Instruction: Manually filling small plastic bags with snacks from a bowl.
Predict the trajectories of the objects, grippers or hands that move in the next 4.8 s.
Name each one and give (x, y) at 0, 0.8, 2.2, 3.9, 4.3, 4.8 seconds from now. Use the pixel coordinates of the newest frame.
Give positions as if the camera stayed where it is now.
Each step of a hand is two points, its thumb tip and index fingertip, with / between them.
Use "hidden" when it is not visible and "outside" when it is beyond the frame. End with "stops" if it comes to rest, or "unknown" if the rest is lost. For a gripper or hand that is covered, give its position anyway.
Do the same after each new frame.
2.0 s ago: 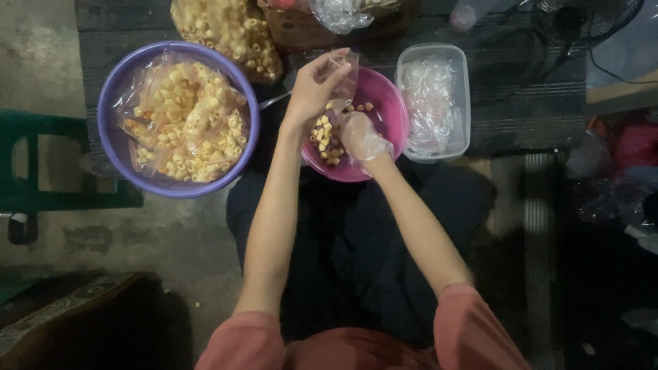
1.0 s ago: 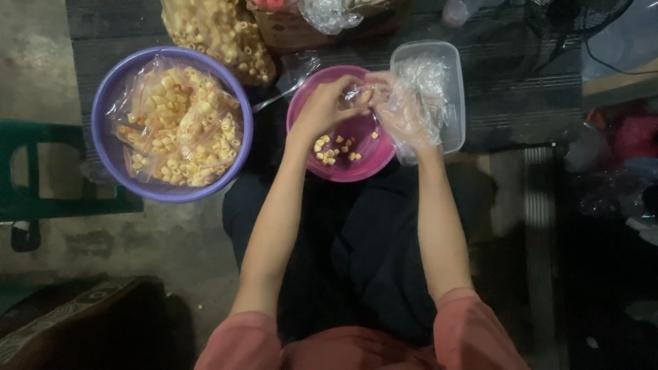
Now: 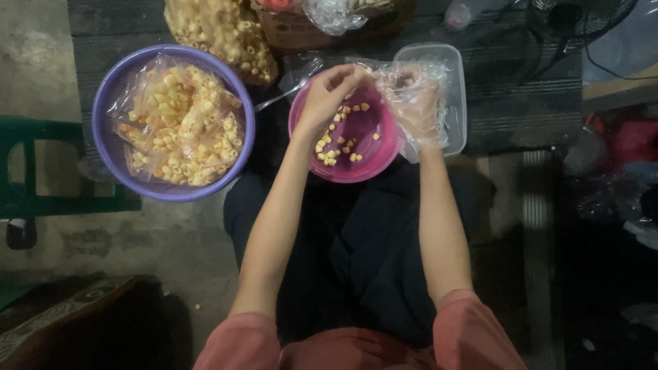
small clear plastic zip bag: (362, 75) (365, 78) (363, 89) (333, 73) (329, 70) (333, 76)
left hand: (358, 76)/(363, 71) (361, 86)/(360, 69) (356, 77)/(362, 85) (309, 50)/(340, 37) (308, 47)/(339, 37) (337, 63)/(344, 45)
right hand: (379, 86)/(388, 79) (380, 87)/(386, 78) (384, 90)/(383, 76) (329, 155)/(343, 163) (328, 149)/(318, 139) (332, 140)/(328, 144)

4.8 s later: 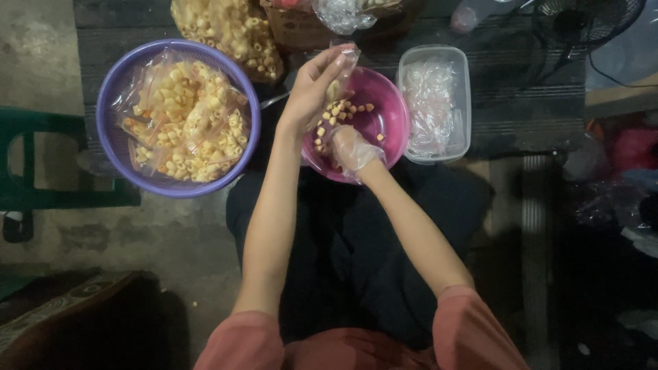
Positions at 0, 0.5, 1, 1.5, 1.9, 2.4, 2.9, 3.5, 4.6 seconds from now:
small clear plastic zip bag: (339, 76) (356, 92) (362, 98) (362, 98) (366, 92) (371, 74) (367, 73) (364, 75) (340, 79)
handful of yellow snack pieces: hidden (397, 93) (377, 98) (378, 95) hidden hidden hidden hidden hidden
left hand: (344, 63)/(351, 45) (365, 108)/(362, 80) (363, 111)/(365, 86) (367, 110)/(365, 87) (370, 104)/(367, 81) (367, 87)/(359, 66) (368, 83)/(365, 66) (369, 87)/(366, 73) (320, 46)/(355, 45)
right hand: (334, 140)/(331, 144) (390, 101)/(393, 88) (386, 105)/(378, 79) (389, 105)/(381, 71) (384, 93)/(386, 90) (392, 82)/(394, 75) (389, 85)/(393, 75) (388, 83)/(391, 75) (334, 158)/(342, 155)

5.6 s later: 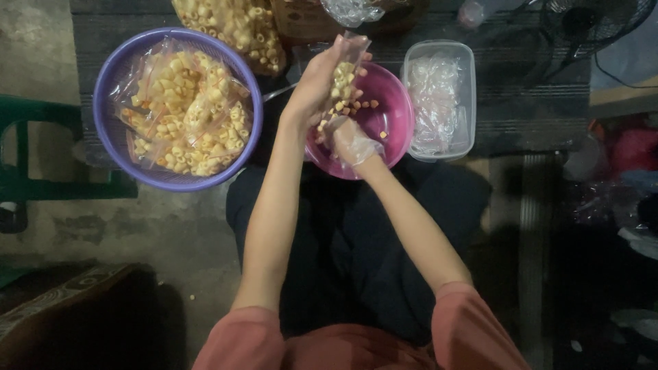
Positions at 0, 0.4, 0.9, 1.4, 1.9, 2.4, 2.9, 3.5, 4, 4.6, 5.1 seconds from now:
small clear plastic zip bag: (345, 72) (355, 76) (365, 89) (364, 90) (367, 89) (371, 80) (370, 80) (373, 66) (367, 76) (356, 73) (345, 66)
left hand: (340, 42)/(363, 41) (368, 73)/(373, 51) (374, 105)/(375, 80) (370, 107)/(374, 78) (371, 107)/(376, 78) (374, 96)/(377, 66) (381, 96)/(375, 47) (372, 78)/(367, 58) (380, 86)/(374, 73) (342, 50)/(372, 46) (325, 39)/(364, 31)
right hand: (336, 128)/(332, 129) (381, 95)/(388, 90) (387, 98)/(386, 73) (399, 104)/(391, 64) (393, 90)/(386, 80) (394, 83)/(391, 75) (385, 89)/(384, 77) (391, 78)/(398, 66) (387, 84)/(389, 73) (395, 80)/(392, 66) (335, 142)/(335, 133)

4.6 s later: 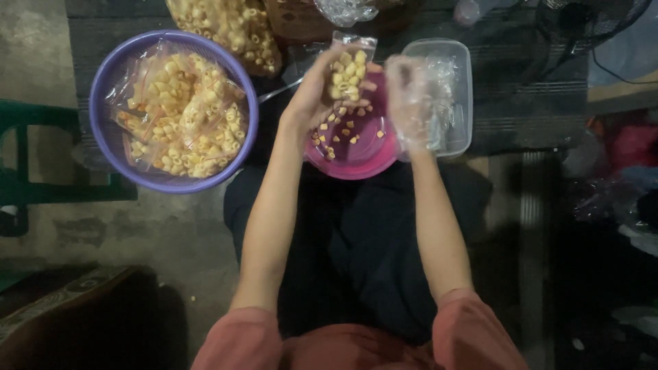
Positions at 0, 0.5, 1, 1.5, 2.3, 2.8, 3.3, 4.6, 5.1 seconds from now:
small clear plastic zip bag: (350, 72) (338, 65) (340, 66) (341, 65) (362, 81) (362, 81) (370, 69) (345, 68) (346, 66)
left hand: (335, 50)/(366, 45) (317, 39)/(357, 31) (319, 40)/(358, 35) (328, 40)/(360, 34) (371, 95)/(372, 66) (372, 96)/(372, 63) (368, 79)/(363, 62) (328, 43)/(361, 42) (331, 43)/(361, 41)
right hand: (389, 79)/(386, 65) (331, 142)/(331, 133) (331, 137)/(322, 130) (341, 128)/(339, 125) (385, 81)/(390, 63) (382, 87)/(384, 72) (390, 78)/(393, 68) (356, 134)/(357, 136) (335, 139)/(320, 134)

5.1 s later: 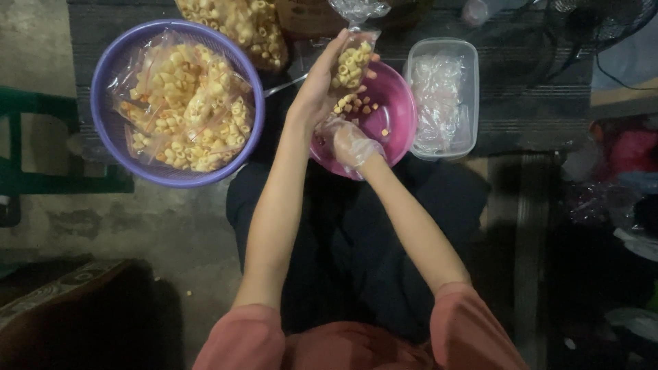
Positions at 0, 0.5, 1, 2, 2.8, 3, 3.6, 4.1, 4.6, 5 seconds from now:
small clear plastic zip bag: (353, 63) (352, 65) (356, 67) (355, 61) (368, 77) (367, 79) (369, 95) (357, 62) (349, 60) (351, 64)
left hand: (339, 39)/(368, 38) (337, 40)/(368, 38) (350, 43)/(370, 40) (360, 53)/(367, 37) (383, 95)/(381, 59) (380, 99)/(383, 56) (357, 50)/(367, 83) (341, 38)/(372, 43) (330, 35)/(364, 29) (341, 41)/(368, 38)
right hand: (335, 137)/(320, 131) (330, 140)/(323, 132) (335, 135)/(330, 131) (348, 119)/(355, 120) (408, 74)/(405, 71) (386, 90)/(384, 85) (385, 87)/(386, 82) (375, 95)/(371, 90) (330, 120)/(332, 117) (337, 116)/(337, 114)

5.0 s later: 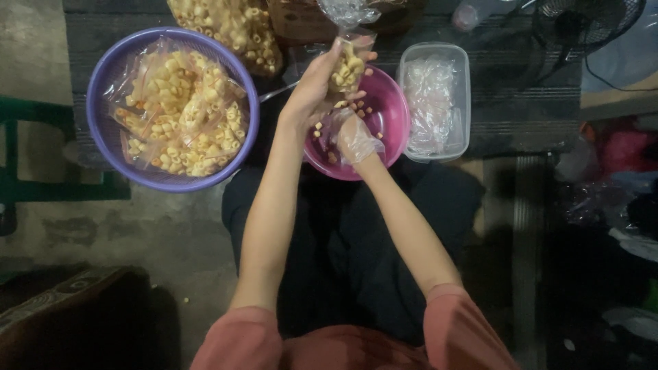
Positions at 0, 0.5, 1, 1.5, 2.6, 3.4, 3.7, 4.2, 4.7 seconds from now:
small clear plastic zip bag: (349, 67) (357, 77) (363, 85) (364, 85) stops
left hand: (339, 45)/(365, 42) (372, 84)/(370, 63) (377, 97)/(376, 74) (374, 95)/(378, 69) (375, 105)/(375, 87) (374, 102)/(380, 85) (374, 98)/(378, 79) (372, 92)/(382, 86) (369, 83)/(378, 77)
right hand: (335, 119)/(336, 116) (390, 94)/(392, 84) (396, 83)/(391, 70) (382, 91)/(384, 77) (384, 93)/(387, 82) (383, 93)/(385, 80) (385, 94)/(386, 84) (384, 93)/(388, 82) (384, 82)/(393, 67)

